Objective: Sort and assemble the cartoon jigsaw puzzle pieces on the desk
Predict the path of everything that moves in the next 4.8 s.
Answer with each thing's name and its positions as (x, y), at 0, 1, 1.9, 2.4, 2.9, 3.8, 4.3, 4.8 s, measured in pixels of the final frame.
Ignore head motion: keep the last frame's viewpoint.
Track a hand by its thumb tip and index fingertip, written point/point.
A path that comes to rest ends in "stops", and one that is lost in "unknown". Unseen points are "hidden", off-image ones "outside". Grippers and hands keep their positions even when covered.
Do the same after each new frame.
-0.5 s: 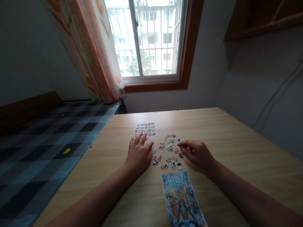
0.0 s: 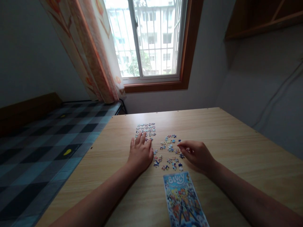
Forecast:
small colorful jigsaw piece: (182, 156) (182, 156) (185, 159) (187, 161) (188, 162) (174, 148) (158, 135) (160, 140)
left hand: (151, 148)/(151, 141) (148, 147)/(153, 140) (139, 143)/(143, 145) stops
right hand: (181, 149)/(178, 148) (186, 145)/(181, 144) (187, 162)/(184, 162) (191, 163)/(186, 163) (193, 163)/(188, 164) (177, 149)/(174, 147) (159, 135)/(157, 135) (163, 139)/(161, 139)

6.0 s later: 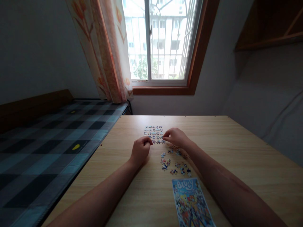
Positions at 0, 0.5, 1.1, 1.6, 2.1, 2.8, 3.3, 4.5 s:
left hand: (148, 144)/(152, 146) (150, 146)/(155, 149) (151, 147)/(156, 150) (151, 146)/(156, 149) (151, 146)/(156, 149) (153, 148)/(158, 151) stops
right hand: (165, 138)/(164, 138) (184, 137)/(181, 134) (187, 130)/(185, 127) (186, 132)/(183, 134) (184, 135)/(178, 138) (184, 135)/(177, 137) (183, 136)/(176, 139) (185, 137)/(179, 134)

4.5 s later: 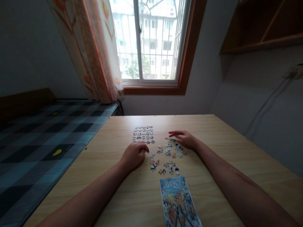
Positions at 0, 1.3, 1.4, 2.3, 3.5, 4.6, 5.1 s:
left hand: (142, 151)/(148, 154) (142, 151)/(148, 154) (142, 150)/(148, 154) (142, 151)/(148, 154) (145, 150)/(152, 151) (132, 150)/(128, 156) (132, 153)/(124, 158)
right hand: (174, 137)/(169, 134) (178, 143)/(170, 131) (177, 144)/(170, 131) (170, 148)/(166, 132) (176, 147)/(177, 146) (183, 131)/(183, 131) (186, 132)/(185, 133)

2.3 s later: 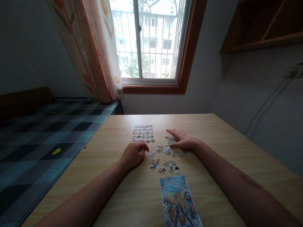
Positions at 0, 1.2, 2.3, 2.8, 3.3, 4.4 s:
left hand: (142, 150)/(148, 153) (145, 149)/(151, 150) (132, 149)/(128, 156) (132, 152)/(124, 157) (124, 137)/(118, 132) (129, 125)/(125, 122)
right hand: (170, 147)/(166, 131) (176, 146)/(177, 145) (183, 130)/(183, 131) (185, 131)/(185, 132) (185, 132)/(183, 132) (182, 133)/(180, 132)

